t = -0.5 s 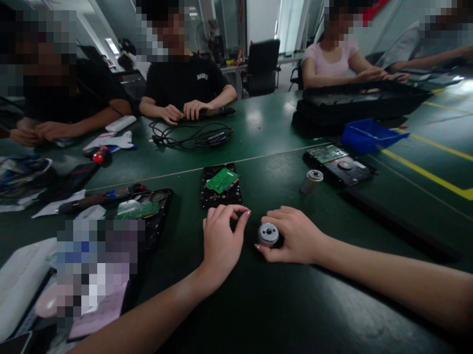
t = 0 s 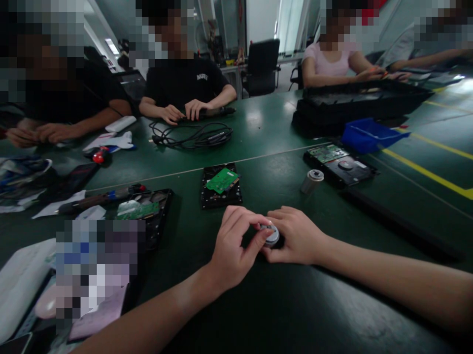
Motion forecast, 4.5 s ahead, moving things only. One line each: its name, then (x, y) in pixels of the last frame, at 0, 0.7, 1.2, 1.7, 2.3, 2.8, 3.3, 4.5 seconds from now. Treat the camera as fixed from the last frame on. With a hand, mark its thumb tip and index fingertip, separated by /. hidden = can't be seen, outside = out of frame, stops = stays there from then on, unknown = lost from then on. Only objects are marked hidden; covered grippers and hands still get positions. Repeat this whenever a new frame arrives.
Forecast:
left hand: (267, 230)/(268, 227) (269, 232)/(272, 230) (270, 232)/(270, 231) (253, 217)/(252, 222) (259, 225)/(263, 225) (253, 230)/(267, 226) (251, 231)/(264, 230) (270, 233)/(269, 230)

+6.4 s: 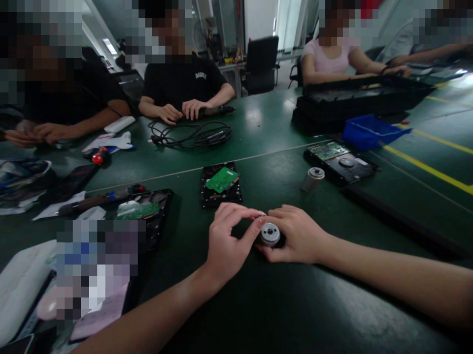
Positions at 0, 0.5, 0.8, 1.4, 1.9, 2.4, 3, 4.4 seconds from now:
left hand: (261, 219)/(260, 217) (244, 212)/(242, 210) (245, 212)/(242, 213) (272, 234)/(268, 229) (271, 234)/(269, 229) (272, 233)/(273, 226) (272, 233)/(274, 226) (251, 215)/(250, 215)

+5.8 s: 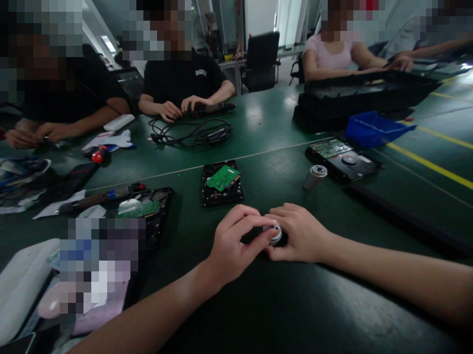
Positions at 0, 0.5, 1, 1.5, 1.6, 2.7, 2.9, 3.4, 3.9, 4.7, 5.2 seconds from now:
left hand: (273, 233)/(276, 225) (274, 232)/(274, 225) (256, 213)/(257, 208) (251, 215)/(250, 209) (251, 215)/(251, 211) (273, 231)/(273, 226) (273, 230)/(276, 225) (273, 230)/(275, 225) (253, 212)/(252, 208) (248, 214)/(244, 214) (259, 214)/(256, 214)

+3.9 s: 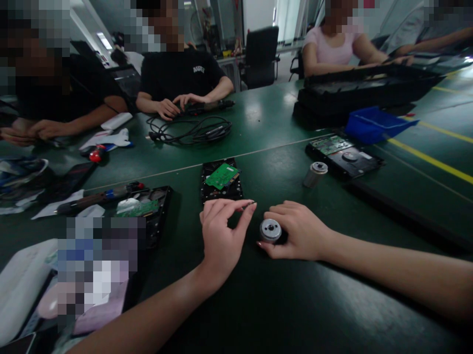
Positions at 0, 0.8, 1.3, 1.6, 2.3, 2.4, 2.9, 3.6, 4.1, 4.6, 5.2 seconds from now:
left hand: (252, 210)/(252, 206) (248, 212)/(243, 212) (258, 212)/(256, 212) (269, 225)/(266, 223) (272, 229)/(271, 225) (271, 230)/(272, 225) (273, 231)/(276, 222) (269, 229)/(270, 223) (256, 218)/(255, 215) (253, 217)/(254, 214) (279, 238)/(278, 232)

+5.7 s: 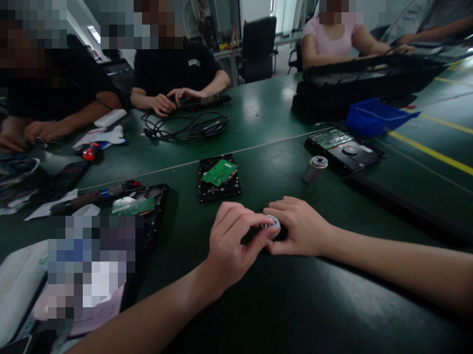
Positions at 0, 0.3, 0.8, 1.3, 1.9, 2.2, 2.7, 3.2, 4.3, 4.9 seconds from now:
left hand: (272, 227)/(271, 225) (269, 226)/(270, 223) (271, 228)/(276, 221) (270, 225)/(276, 216) (270, 225)/(272, 220) (265, 223)/(266, 219) (254, 214)/(255, 209) (249, 213)/(246, 215) (270, 225)/(275, 217) (268, 224)/(271, 217)

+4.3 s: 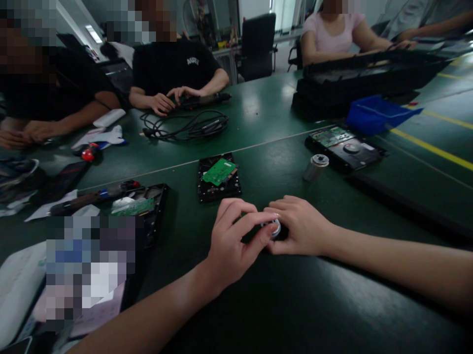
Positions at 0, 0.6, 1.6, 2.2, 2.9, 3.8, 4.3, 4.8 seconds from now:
left hand: (271, 225)/(275, 217) (268, 224)/(272, 217) (273, 231)/(282, 223) (277, 229)/(282, 224) (273, 228)/(275, 219) (271, 227)/(270, 215) (255, 210)/(243, 208) (241, 207)/(239, 202)

